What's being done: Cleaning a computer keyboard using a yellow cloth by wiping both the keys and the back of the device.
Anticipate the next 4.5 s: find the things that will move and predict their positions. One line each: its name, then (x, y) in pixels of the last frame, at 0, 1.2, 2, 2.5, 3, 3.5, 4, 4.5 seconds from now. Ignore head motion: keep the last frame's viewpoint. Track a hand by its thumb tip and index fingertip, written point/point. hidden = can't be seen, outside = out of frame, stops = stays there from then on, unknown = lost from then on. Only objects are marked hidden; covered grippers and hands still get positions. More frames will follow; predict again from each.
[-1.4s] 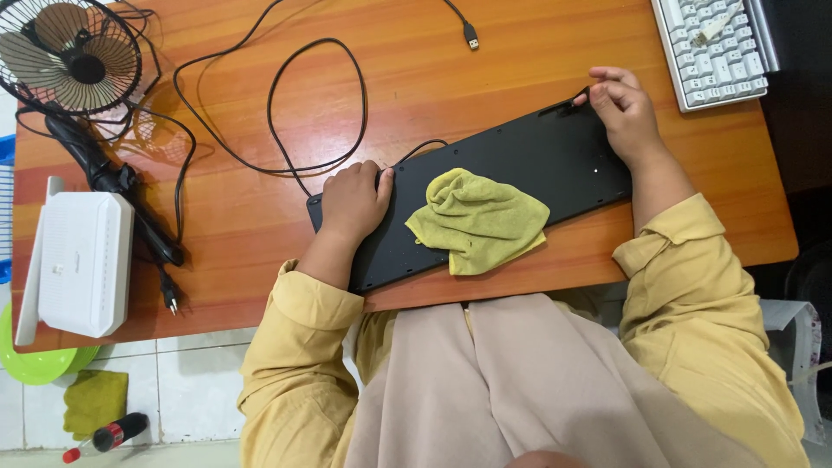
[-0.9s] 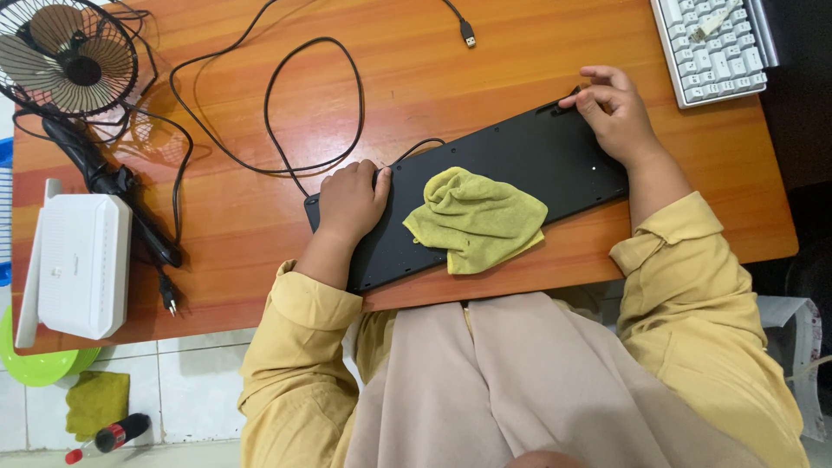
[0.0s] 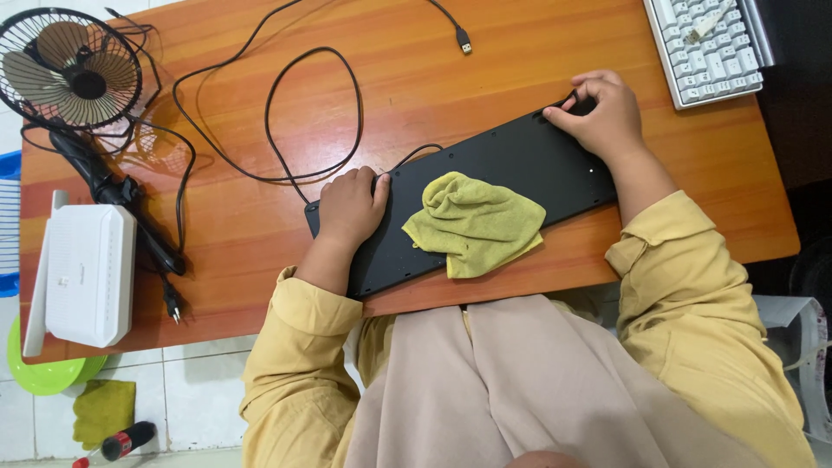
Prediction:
right hand: (550, 113)/(580, 114) (550, 109)/(577, 109) (568, 95)/(588, 88) (572, 94)/(584, 95) (565, 102)/(565, 107) (569, 99)/(564, 93) (533, 140)/(536, 98) (524, 162)/(530, 106)

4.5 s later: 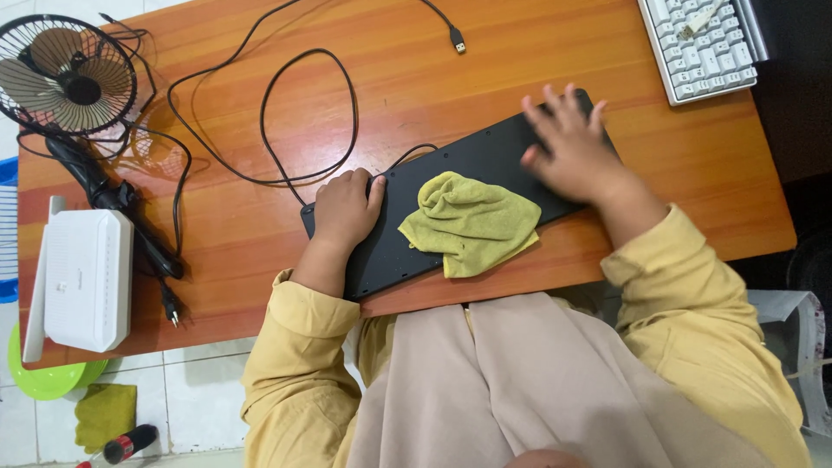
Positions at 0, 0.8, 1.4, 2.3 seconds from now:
yellow cloth: (471, 224) (564, 100) (441, 194) (620, 91)
right hand: (520, 159)/(525, 103) (549, 117)/(560, 83) (426, 235)/(407, 194) (603, 100)/(611, 73)

